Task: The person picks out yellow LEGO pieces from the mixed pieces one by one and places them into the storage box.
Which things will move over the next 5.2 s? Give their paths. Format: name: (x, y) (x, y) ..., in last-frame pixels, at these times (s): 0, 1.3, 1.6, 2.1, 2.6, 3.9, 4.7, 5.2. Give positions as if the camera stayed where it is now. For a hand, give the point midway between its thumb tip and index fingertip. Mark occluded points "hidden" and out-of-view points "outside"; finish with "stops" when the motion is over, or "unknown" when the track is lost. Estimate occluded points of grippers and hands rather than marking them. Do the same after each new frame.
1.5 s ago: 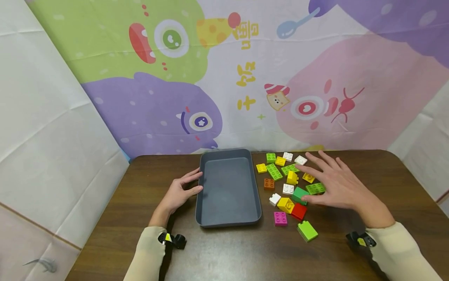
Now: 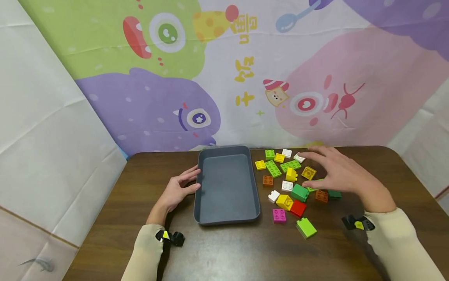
yellow square LEGO brick: (309, 173) (309, 173) (309, 173) (309, 173) (310, 174) (308, 174) (308, 170) (311, 165)
right hand: (295, 169) (296, 168) (295, 172) (296, 175) (298, 177) (296, 179) (295, 175) (299, 170)

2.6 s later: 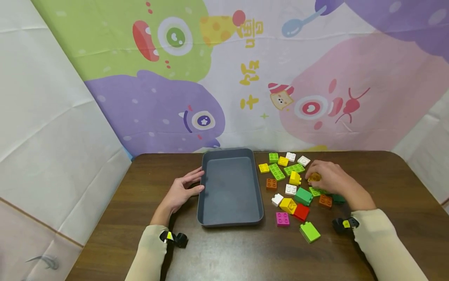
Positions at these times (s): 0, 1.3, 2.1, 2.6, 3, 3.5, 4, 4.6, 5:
yellow square LEGO brick: (314, 177) (312, 177) (312, 174) (315, 168) (321, 158) (317, 160) (314, 160) (306, 159) (303, 157)
right hand: (302, 181) (299, 182) (299, 178) (303, 173) (307, 165) (304, 165) (302, 165) (295, 165) (292, 163)

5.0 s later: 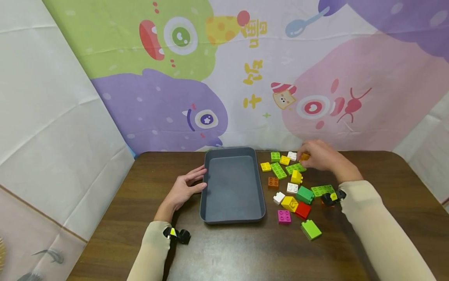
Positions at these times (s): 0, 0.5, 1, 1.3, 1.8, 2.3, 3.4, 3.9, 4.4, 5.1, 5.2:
yellow square LEGO brick: (304, 156) (298, 155) (293, 154) (290, 153) (281, 151) (272, 151) (252, 155) (248, 156) (247, 153) (243, 154) (242, 155)
right hand: (293, 162) (288, 160) (283, 160) (280, 159) (272, 157) (264, 157) (245, 160) (241, 162) (241, 160) (236, 159) (236, 160)

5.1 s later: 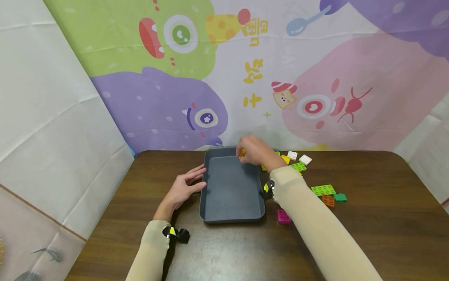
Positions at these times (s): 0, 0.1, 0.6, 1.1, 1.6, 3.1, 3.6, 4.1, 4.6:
yellow square LEGO brick: (243, 153) (242, 155) (241, 162) (240, 166) (240, 167) stops
right hand: (236, 158) (236, 160) (235, 167) (234, 172) (235, 173) (234, 173) (234, 172) (234, 167) (236, 161)

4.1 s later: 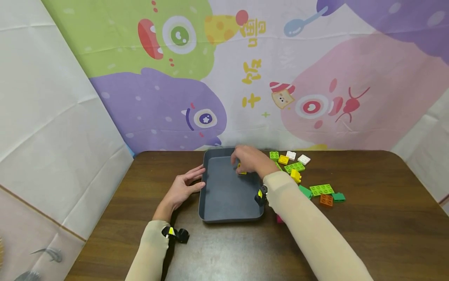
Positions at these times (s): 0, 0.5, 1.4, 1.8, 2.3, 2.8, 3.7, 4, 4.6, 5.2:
right hand: (233, 167) (235, 161) (244, 161) (252, 158) (255, 159) (255, 162) (255, 167) stops

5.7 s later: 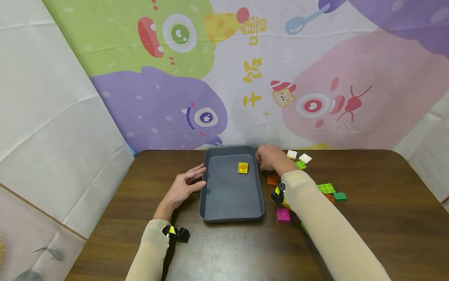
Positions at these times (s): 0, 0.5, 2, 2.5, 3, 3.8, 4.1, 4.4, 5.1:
yellow square LEGO brick: hidden hidden (253, 156) (248, 161) (242, 165) (232, 167) hidden hidden hidden
right hand: (257, 166) (259, 162) (251, 158) (245, 162) (240, 167) (232, 171) (233, 175) (234, 180) (235, 186)

